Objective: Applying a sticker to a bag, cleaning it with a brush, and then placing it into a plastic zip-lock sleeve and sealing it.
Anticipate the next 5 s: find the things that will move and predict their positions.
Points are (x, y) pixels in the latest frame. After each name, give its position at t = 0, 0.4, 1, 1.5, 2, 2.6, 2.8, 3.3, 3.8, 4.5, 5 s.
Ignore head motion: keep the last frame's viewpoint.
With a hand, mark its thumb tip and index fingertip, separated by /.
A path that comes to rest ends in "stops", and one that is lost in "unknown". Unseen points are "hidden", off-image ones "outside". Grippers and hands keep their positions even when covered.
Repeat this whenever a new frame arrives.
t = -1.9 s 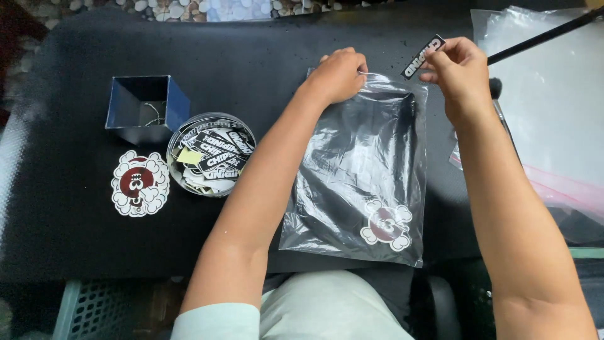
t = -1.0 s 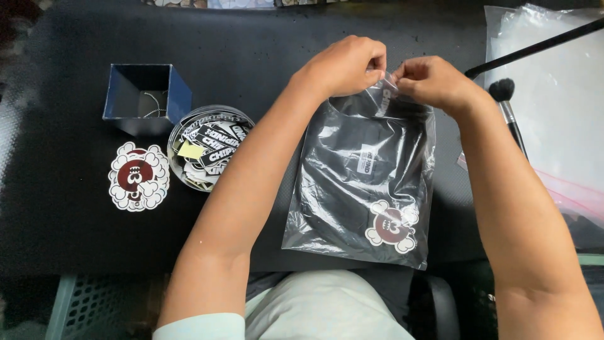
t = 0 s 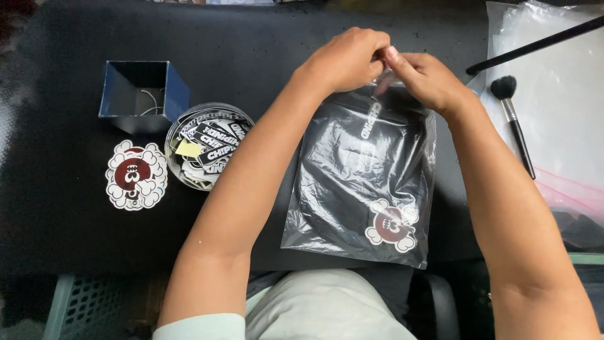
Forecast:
black and white logo sticker: (370, 120) (374, 123) (367, 125) (358, 131) (358, 130) (355, 138) stops
clear zip-lock sleeve containing black bag: (362, 170) (363, 172) (363, 172) (360, 174) (358, 176) (358, 177) stops
left hand: (378, 61)/(373, 65) (379, 66)/(375, 69) (359, 72)/(351, 75) (351, 72)/(337, 74) (401, 79)/(388, 82) (408, 80)/(402, 86) (403, 81)/(399, 85) (396, 88)/(390, 87) (395, 88)/(394, 85) (398, 90)/(396, 88) (401, 90)/(397, 88)
right hand: (385, 51)/(374, 88) (384, 62)/(391, 92) (426, 81)/(432, 84) (424, 82)/(422, 97) (411, 87)/(432, 74) (421, 89)/(432, 69) (428, 85)/(432, 73) (426, 86)/(434, 74) (427, 86)/(440, 72) (421, 86)/(431, 72) (418, 85)/(430, 72)

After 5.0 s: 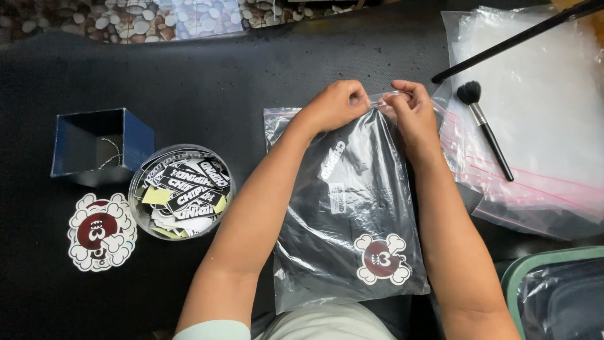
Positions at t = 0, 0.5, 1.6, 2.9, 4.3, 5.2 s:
black and white logo sticker: (332, 161) (334, 163) (334, 162) (335, 163) (350, 156) (352, 152)
clear zip-lock sleeve containing black bag: (342, 201) (343, 202) (342, 203) (343, 202) (346, 196) (348, 191)
left hand: (370, 106)/(366, 104) (372, 106)/(366, 107) (353, 101)/(350, 108) (357, 104)/(349, 106) (294, 96)/(290, 96) (289, 94)/(279, 84)
right hand: (386, 99)/(396, 85) (383, 103)/(392, 82) (381, 107)/(386, 85) (381, 105)/(391, 81) (406, 112)/(410, 94) (404, 108)/(412, 88)

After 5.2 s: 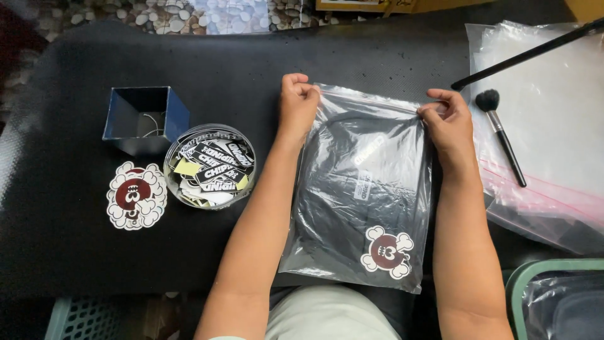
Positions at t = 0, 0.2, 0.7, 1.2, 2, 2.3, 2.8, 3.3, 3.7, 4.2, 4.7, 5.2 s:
left hand: (314, 90)/(305, 80) (316, 87)/(309, 85) (325, 87)/(323, 91) (329, 85)/(327, 93) (320, 89)/(318, 93) (323, 80)/(324, 79) (339, 81)/(332, 90) (334, 86)/(326, 93) (332, 92)/(329, 96) (333, 95)/(332, 98) stops

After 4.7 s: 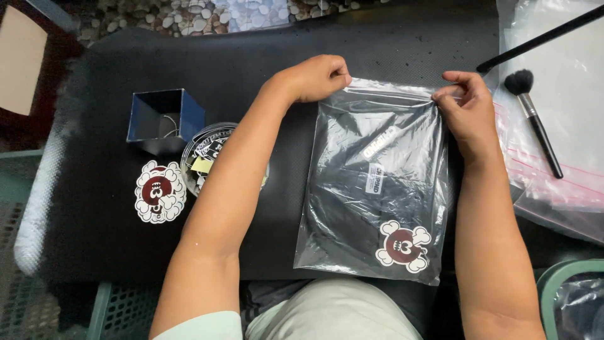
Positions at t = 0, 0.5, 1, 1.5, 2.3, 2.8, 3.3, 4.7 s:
left hand: (349, 79)/(341, 87) (348, 84)/(338, 91) (351, 81)/(346, 86) (357, 79)/(351, 88) (359, 86)/(351, 91) (356, 87)/(348, 93) (350, 87)/(342, 90) (336, 77)/(339, 77)

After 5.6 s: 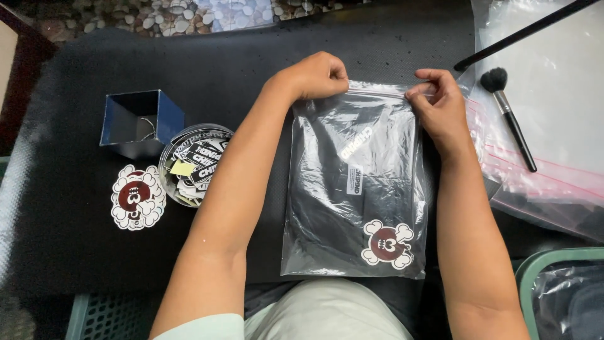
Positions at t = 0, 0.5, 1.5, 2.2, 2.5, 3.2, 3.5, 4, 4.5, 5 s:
left hand: (343, 85)/(341, 93) (342, 88)/(344, 93) (346, 89)/(344, 92) (354, 87)/(353, 92) (356, 89)/(360, 93) (355, 90)/(359, 95) (345, 93)/(345, 101) (348, 88)/(345, 97) (354, 100)/(350, 100) (358, 97)/(354, 97)
right hand: (410, 91)/(418, 76) (411, 91)/(418, 75) (409, 91)/(418, 75) (409, 89)/(418, 75) (409, 90)/(417, 74) (404, 91)/(411, 75) (393, 91)/(399, 78) stops

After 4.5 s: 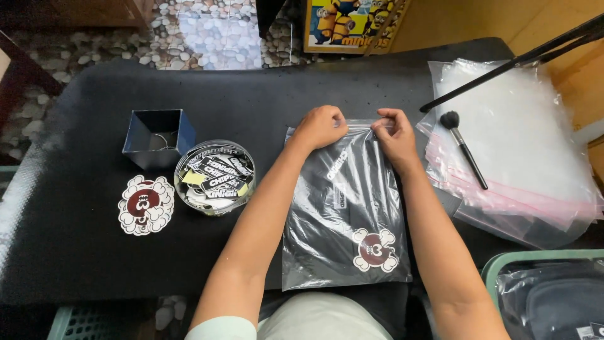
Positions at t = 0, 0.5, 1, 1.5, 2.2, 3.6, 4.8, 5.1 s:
left hand: (346, 126)/(342, 128) (349, 125)/(345, 126) (344, 125)/(345, 127) (353, 128)/(349, 129) (360, 125)/(353, 126) (329, 121)/(335, 118) (310, 119)/(321, 114) (319, 117)/(323, 106)

